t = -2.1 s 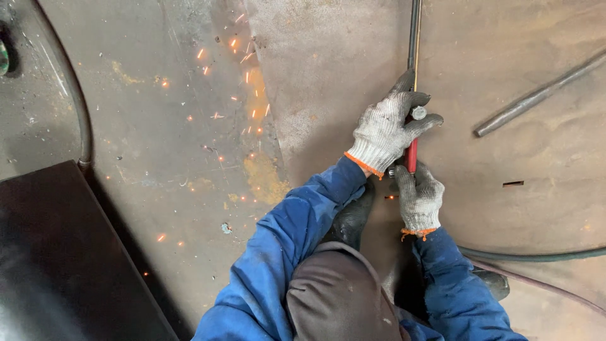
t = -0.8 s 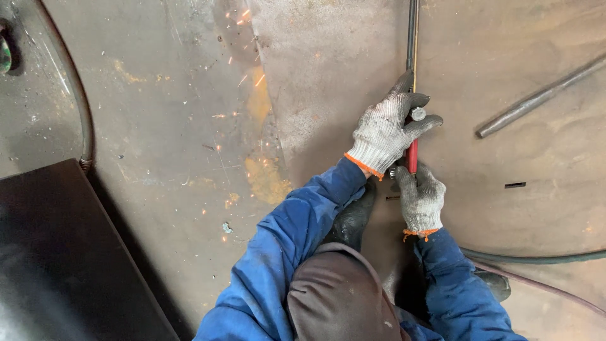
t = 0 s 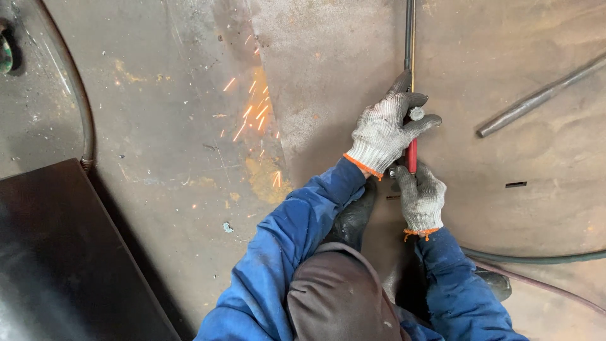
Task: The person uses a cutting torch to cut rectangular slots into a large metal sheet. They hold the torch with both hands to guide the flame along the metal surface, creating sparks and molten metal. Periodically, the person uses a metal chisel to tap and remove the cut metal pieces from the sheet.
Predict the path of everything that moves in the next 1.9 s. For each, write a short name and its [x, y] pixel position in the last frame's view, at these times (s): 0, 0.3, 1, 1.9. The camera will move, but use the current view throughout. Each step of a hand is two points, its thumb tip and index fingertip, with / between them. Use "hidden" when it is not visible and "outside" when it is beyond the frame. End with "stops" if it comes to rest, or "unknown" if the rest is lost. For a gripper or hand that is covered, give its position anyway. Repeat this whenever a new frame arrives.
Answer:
cutting torch with red handle: [414, 112] [414, 113] [414, 113] [501, 122]
left hand: [437, 124]/[419, 99] [437, 123]/[421, 101] [439, 125]/[422, 99] [507, 142]/[514, 109]
right hand: [400, 170]/[403, 159] [400, 170]/[404, 158] [400, 171]/[404, 158] [451, 185]/[452, 176]

